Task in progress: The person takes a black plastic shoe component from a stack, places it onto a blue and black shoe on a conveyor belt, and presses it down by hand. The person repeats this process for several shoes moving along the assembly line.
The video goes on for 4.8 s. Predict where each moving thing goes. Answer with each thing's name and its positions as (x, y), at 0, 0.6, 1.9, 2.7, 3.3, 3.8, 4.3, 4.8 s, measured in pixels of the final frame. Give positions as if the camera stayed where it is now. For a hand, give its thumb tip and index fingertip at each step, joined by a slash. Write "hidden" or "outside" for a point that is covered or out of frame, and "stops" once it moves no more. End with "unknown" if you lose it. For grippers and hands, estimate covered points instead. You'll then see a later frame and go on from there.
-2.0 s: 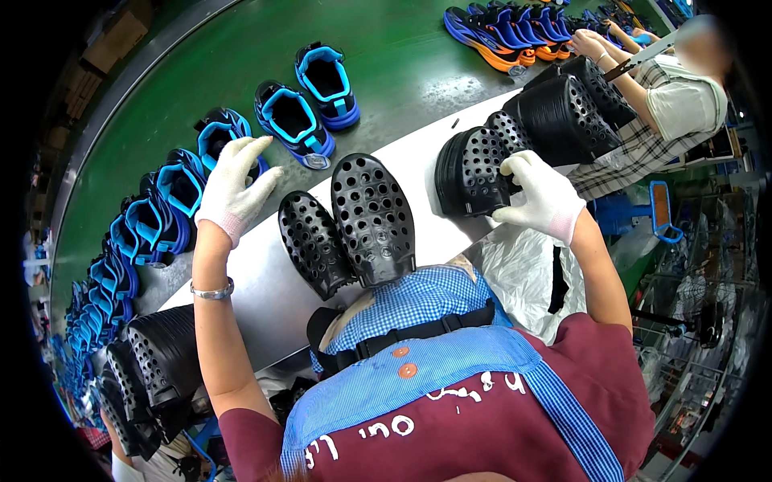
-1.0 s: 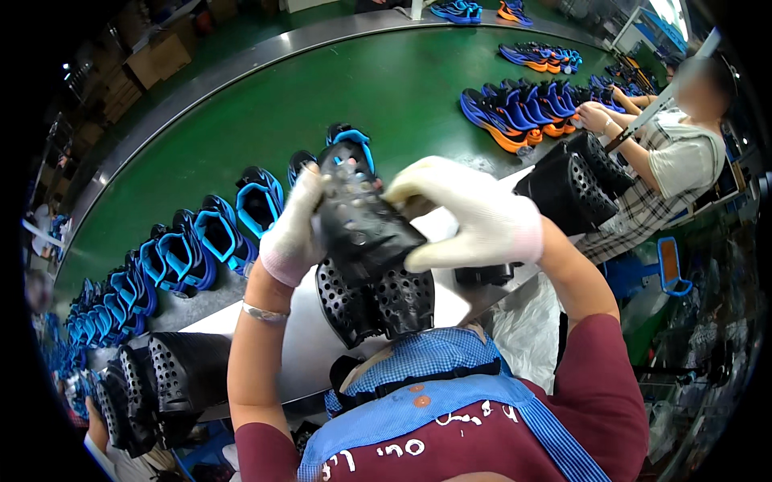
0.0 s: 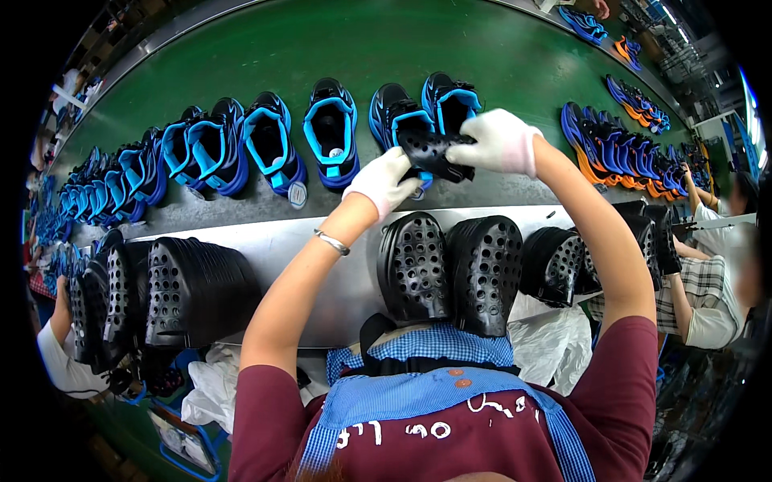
black and blue sneaker with turquoise collar: (330, 130) (330, 130) (322, 122) (313, 113) (291, 119) (302, 132) stops
black and blue sneaker with turquoise collar and tag: (401, 125) (394, 130) (379, 136) stops
black and blue sneaker with turquoise collar: (452, 108) (452, 108) (452, 108) (452, 108) (452, 108) (452, 108) (452, 108) (395, 110)
black perforated plastic shoe insert: (606, 258) (606, 258) (606, 258) (606, 258) (606, 258) (631, 243) (456, 153) (493, 146)
left hand: (421, 180)/(418, 170) (424, 184)/(417, 176) (386, 125)/(358, 96) (355, 126)/(347, 124) (356, 134)/(331, 101) (384, 122)/(370, 96) (444, 135)/(450, 127) (404, 151)/(398, 144)
right hand: (453, 155)/(477, 150) (417, 142)/(413, 139) (623, 262)/(621, 255) (603, 290)/(612, 278) (595, 290)/(611, 272) (613, 268)/(635, 247) (487, 195)/(504, 173) (510, 168)/(531, 168)

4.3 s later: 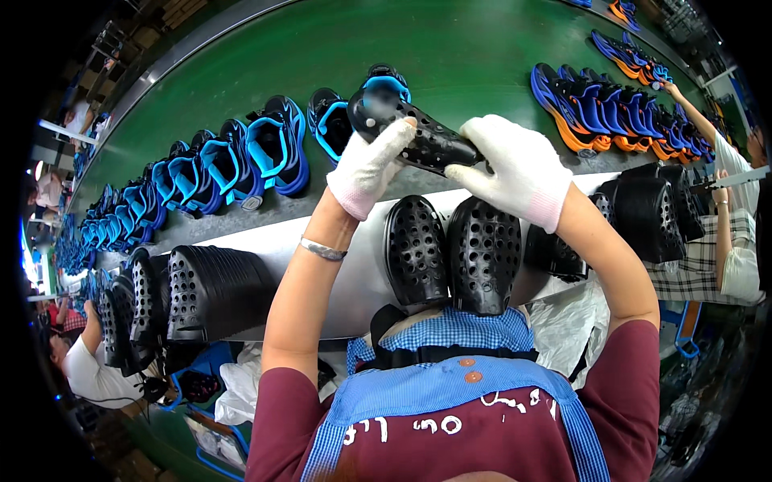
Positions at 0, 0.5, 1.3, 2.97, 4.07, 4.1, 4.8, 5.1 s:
black and blue sneaker with turquoise collar and tag: (329, 124) (329, 124) (329, 124) (324, 128) (330, 129) (324, 128) (313, 141) (313, 141)
black and blue sneaker with turquoise collar: (386, 96) (382, 105) (402, 113) (396, 140) stops
black perforated plastic shoe insert: (416, 135) (458, 125) hidden hidden hidden hidden hidden hidden
left hand: (404, 121)/(416, 113) (391, 143)/(386, 137) (439, 166)/(431, 155) (352, 139)/(328, 148) (368, 133)/(344, 143) (364, 131)/(341, 142) (610, 454)/(627, 441) (607, 477)/(626, 462)
right hand: (455, 171)/(473, 147) (485, 143)/(510, 140) (422, 130)/(440, 129) (528, 164)/(533, 163) (551, 284)/(551, 284) (547, 282)/(547, 282) (497, 281)/(497, 282) (496, 282)/(498, 283)

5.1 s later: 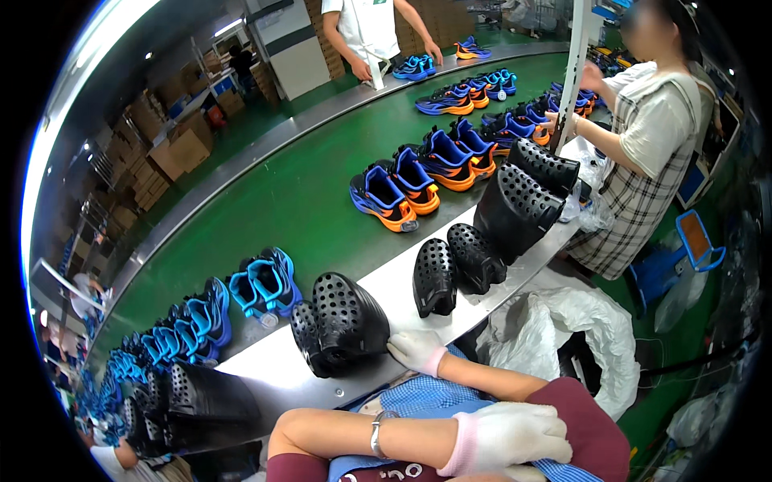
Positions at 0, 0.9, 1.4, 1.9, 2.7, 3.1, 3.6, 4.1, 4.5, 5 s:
black and blue sneaker with orange sole and tag: (384, 199) (384, 199) (384, 199) (384, 199) (384, 199) (384, 199) (357, 209) (318, 232) stops
black and blue sneaker with orange sole: (410, 183) (410, 183) (410, 183) (410, 183) (410, 183) (410, 183) (407, 184) (358, 216) (335, 213) (335, 213)
black perforated plastic shoe insert: (435, 276) (435, 276) (435, 276) (435, 276) (435, 276) (435, 276) (435, 276) (435, 276) (435, 276) (456, 261)
left hand: outside/(562, 464) (354, 408)/(398, 381) (277, 316)/(277, 300) (304, 323)/(310, 309) (289, 313)/(307, 307) (313, 307)/(323, 299) (318, 306)/(327, 299) (321, 303)/(329, 297) (314, 304)/(323, 297) (310, 312)/(318, 306)
right hand: (390, 347)/(399, 347) (393, 357)/(401, 355) (396, 357)/(405, 355) (397, 349)/(405, 348) (415, 336)/(416, 334) (393, 198)/(405, 186) (370, 199)/(380, 195) (361, 208)/(365, 207) (439, 247)/(447, 234) (473, 290)/(477, 261)

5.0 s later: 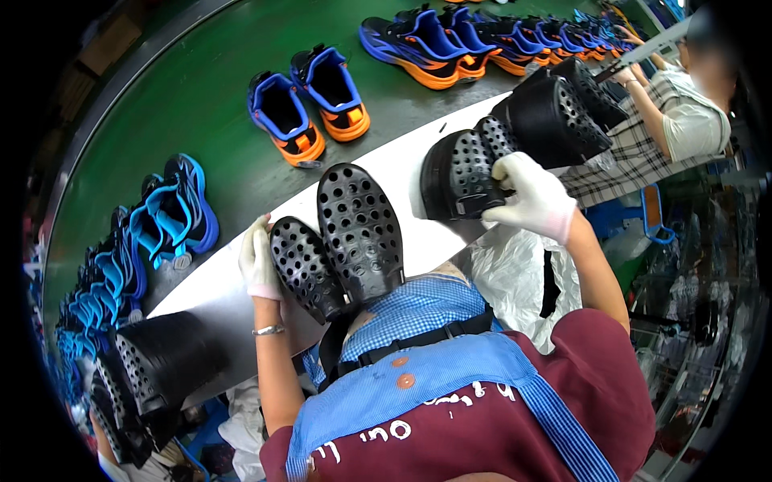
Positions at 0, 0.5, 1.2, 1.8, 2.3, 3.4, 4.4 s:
black and blue sneaker with orange sole and tag: (286, 118) (286, 118) (286, 118) (251, 122) (254, 118) (214, 162) (183, 171)
black perforated plastic shoe insert: (474, 174) (327, 152) (269, 140) hidden hidden hidden hidden
black perforated plastic shoe insert: (499, 140) hidden hidden hidden hidden (510, 150) (388, 103)
left hand: (255, 229)/(264, 216) (226, 144)/(266, 116) (242, 143)/(248, 143) (305, 156)/(298, 154) (311, 156)/(298, 152) (237, 189)/(220, 166) (302, 136)/(293, 86)
right hand: (491, 214)/(500, 179) (405, 203)/(371, 124) (286, 148)/(305, 123) (275, 128)/(278, 123) (261, 128)/(270, 120) (524, 184)/(537, 158) (437, 145)/(444, 90)

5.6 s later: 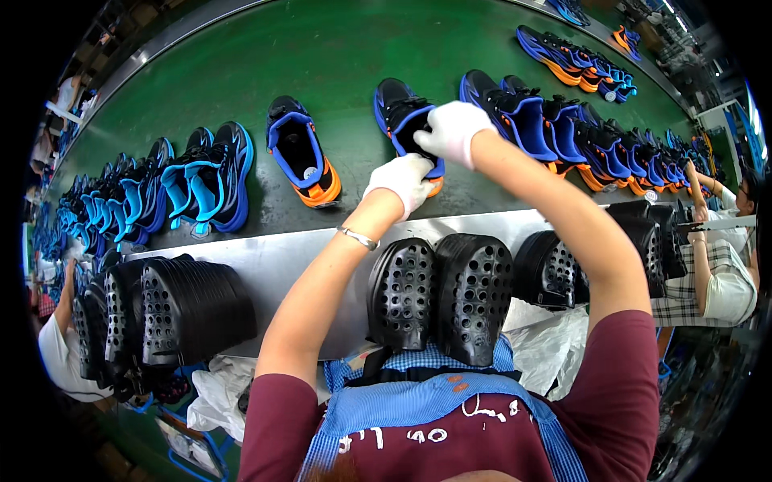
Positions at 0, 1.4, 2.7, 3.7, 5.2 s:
black and blue sneaker with orange sole: (405, 128) (347, 139) (307, 144) stops
black and blue sneaker with orange sole and tag: (507, 118) (492, 127) (422, 106) (409, 143) (400, 139)
black and blue sneaker with orange sole: (546, 124) (535, 129) (465, 141) stops
black perforated plastic shoe insert: (480, 300) (480, 300) (480, 300) (480, 300) (406, 203)
left hand: (439, 179)/(428, 173) (371, 183)/(354, 180) (452, 122)/(430, 117) (445, 188)/(430, 160) (373, 138)/(376, 123)
right hand: (422, 139)/(439, 139) (518, 141)/(532, 137) (580, 256)/(574, 242) (507, 348)/(509, 313) (440, 233)/(448, 191)

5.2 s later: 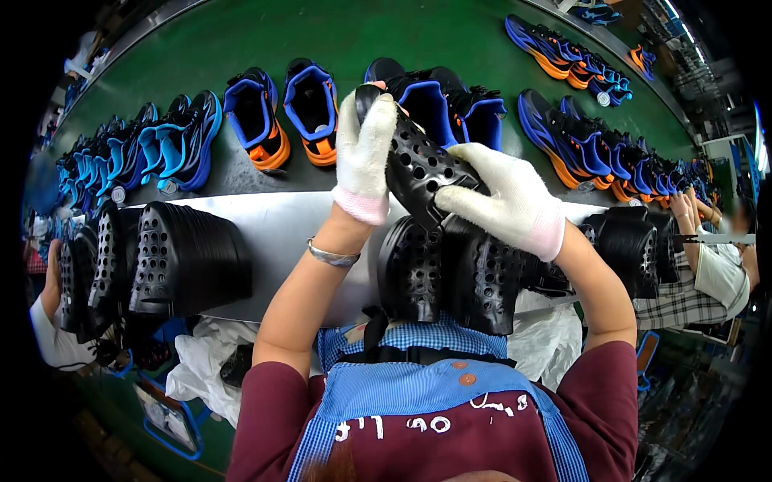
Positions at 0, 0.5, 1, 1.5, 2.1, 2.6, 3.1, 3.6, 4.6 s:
black and blue sneaker with orange sole and tag: (413, 106) (406, 114) (393, 106) (393, 104) (396, 103) (366, 106) stops
black and blue sneaker with orange sole: (474, 114) (474, 114) (474, 114) (474, 114) (474, 114) (474, 114) (474, 114) (474, 114) (430, 110)
black perforated plastic shoe insert: (413, 161) (449, 133) hidden hidden hidden hidden hidden hidden hidden
black perforated plastic shoe insert: (492, 280) (492, 280) (492, 280) (492, 280) (492, 280) (516, 276) (474, 172) (464, 131) (467, 122)
left hand: (387, 101)/(391, 90) (438, 168)/(433, 147) (435, 171)/(428, 162) (438, 168)/(422, 164) (423, 139)/(392, 146) (407, 160)/(409, 111) (478, 147)/(509, 144) (474, 122)/(482, 119) (465, 168)/(451, 162)
right hand: (442, 196)/(452, 161) (475, 132)/(491, 127) (412, 126)/(410, 120) (416, 121)/(416, 115) (526, 336)/(537, 277) (536, 338)/(550, 294) (552, 255)/(552, 188) (506, 170)/(528, 166) (483, 114)/(507, 131)

